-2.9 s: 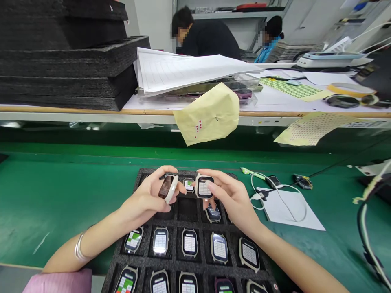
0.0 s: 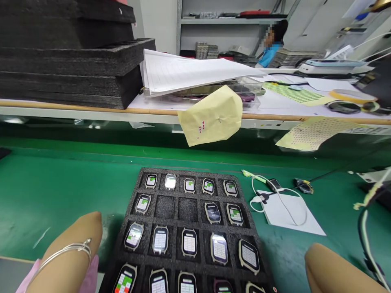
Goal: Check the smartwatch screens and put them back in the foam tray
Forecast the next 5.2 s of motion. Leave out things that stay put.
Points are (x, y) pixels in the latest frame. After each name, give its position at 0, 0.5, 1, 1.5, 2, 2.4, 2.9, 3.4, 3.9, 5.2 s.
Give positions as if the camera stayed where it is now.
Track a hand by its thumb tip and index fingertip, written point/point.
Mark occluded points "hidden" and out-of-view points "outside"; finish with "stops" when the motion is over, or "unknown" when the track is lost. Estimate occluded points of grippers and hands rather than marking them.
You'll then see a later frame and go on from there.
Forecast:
silver smartwatch: hidden hidden (146, 177) (181, 188) (178, 183) (178, 184) (173, 185) (163, 191) (162, 206) hidden
silver smartwatch: hidden hidden (216, 181) (217, 186) (211, 187) (213, 189) (205, 192) (192, 202) (185, 211) (185, 211)
silver smartwatch: (213, 212) (213, 212) (213, 212) (213, 212) (213, 212) (213, 212) (213, 212) (213, 212) (213, 212) (196, 196)
silver smartwatch: (235, 214) (235, 214) (235, 214) (235, 214) (235, 214) (235, 214) (234, 213) (234, 213) (233, 213) (218, 187)

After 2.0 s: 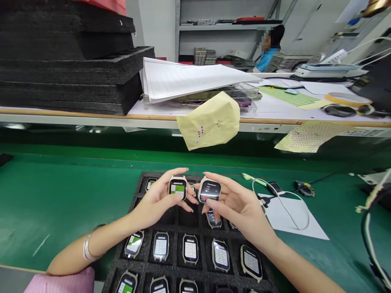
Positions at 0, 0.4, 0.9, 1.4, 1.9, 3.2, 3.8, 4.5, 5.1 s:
silver smartwatch: (177, 188) (177, 190) (172, 190) (163, 196) (162, 211) hidden hidden hidden (164, 215)
silver smartwatch: (210, 191) (212, 193) (204, 197) (192, 207) (185, 216) stops
silver smartwatch: (214, 217) (214, 217) (214, 217) (214, 217) (214, 217) (193, 200) (196, 200) (182, 193) (183, 189)
silver smartwatch: (234, 220) (234, 220) (234, 219) (234, 218) (234, 217) (217, 192) (199, 182) (213, 181) (216, 179)
left hand: (185, 193)/(189, 169) (189, 200)/(190, 170) (184, 195)/(185, 172) (174, 212)/(174, 177) (164, 218)/(169, 202) (199, 207)/(193, 187) (190, 213)/(202, 191) (187, 205)/(193, 179) (177, 181)/(193, 178)
right hand: (209, 200)/(204, 173) (217, 190)/(206, 177) (207, 210)/(199, 180) (191, 216)/(182, 191) (225, 219)/(218, 213) (220, 210)/(212, 179) (186, 207)/(187, 184) (217, 176)/(210, 161) (219, 174)/(211, 160)

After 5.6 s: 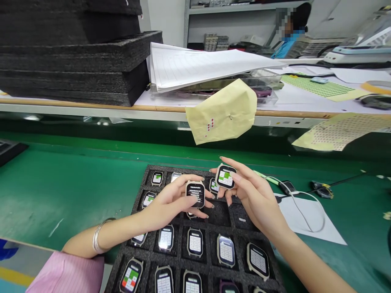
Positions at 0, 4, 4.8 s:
silver smartwatch: (195, 195) (142, 191) (182, 196)
silver smartwatch: (226, 177) (222, 184) (219, 188)
left hand: (198, 197)/(205, 180) (161, 209)/(160, 164) (188, 196)/(196, 172)
right hand: (229, 171)/(220, 157) (222, 193)/(219, 163) (218, 188)/(212, 172)

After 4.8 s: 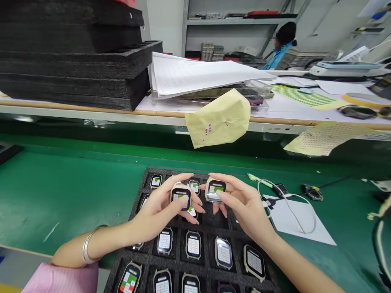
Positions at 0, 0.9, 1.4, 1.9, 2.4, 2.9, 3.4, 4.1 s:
black foam tray of smartwatches: (193, 237) (193, 237) (193, 237) (193, 237) (193, 237) (194, 204) stops
silver smartwatch: (181, 198) (178, 195) (181, 196) (202, 210) (209, 184) stops
silver smartwatch: (216, 190) (211, 199) (212, 200) (238, 213) (232, 188) stops
silver smartwatch: (138, 245) (138, 245) (138, 245) (138, 245) (138, 245) (138, 245) (150, 197) (189, 178)
silver smartwatch: (254, 262) (254, 262) (254, 262) (254, 262) (254, 262) (254, 262) (239, 213) (214, 195)
left hand: (187, 198)/(194, 175) (190, 196)/(193, 174) (195, 211)/(195, 173) (216, 228)/(215, 191) (177, 218)/(173, 187) (145, 202)/(148, 191) (146, 201)/(151, 194) (192, 196)/(193, 169)
right hand: (215, 190)/(210, 174) (213, 193)/(205, 182) (214, 211)/(206, 182) (240, 221)/(233, 199) (261, 240)/(257, 214) (245, 218)/(241, 206) (238, 218)/(237, 205) (216, 195)/(203, 177)

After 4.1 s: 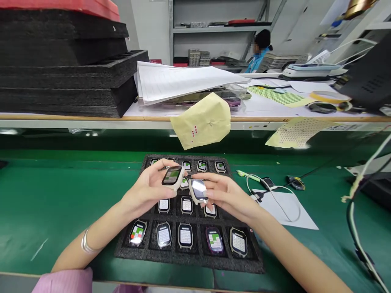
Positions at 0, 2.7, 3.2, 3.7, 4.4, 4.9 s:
silver smartwatch: (173, 177) hidden hidden (110, 192) (175, 195) (169, 191)
silver smartwatch: (198, 190) hidden hidden (210, 180) (206, 190) (199, 189)

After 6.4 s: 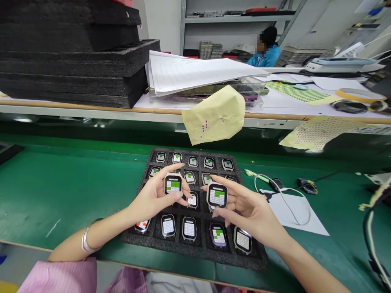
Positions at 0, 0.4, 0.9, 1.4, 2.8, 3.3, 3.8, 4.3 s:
silver smartwatch: (173, 185) (160, 189) (152, 192) (148, 185) (149, 196) hidden hidden hidden
silver smartwatch: (217, 196) (235, 203) hidden hidden hidden hidden hidden hidden
silver smartwatch: (169, 196) (169, 196) (169, 196) (169, 196) (174, 176) (181, 173) (181, 174) (182, 177)
silver smartwatch: (216, 205) (216, 205) (213, 202) (208, 202) (206, 180) (216, 176) (211, 176) (221, 182)
left hand: (186, 193)/(186, 164) (166, 198)/(169, 178) (155, 199)/(160, 184) (154, 194)/(155, 179) (175, 187)/(178, 169) (183, 185)/(192, 164) (189, 170)/(193, 164) (185, 178)/(190, 160)
right hand: (216, 207)/(210, 174) (236, 208)/(228, 194) (218, 206)/(210, 199) (215, 205)/(210, 196) (205, 194)/(199, 167) (209, 194)/(207, 170) (208, 198)/(203, 171) (213, 177)/(207, 174)

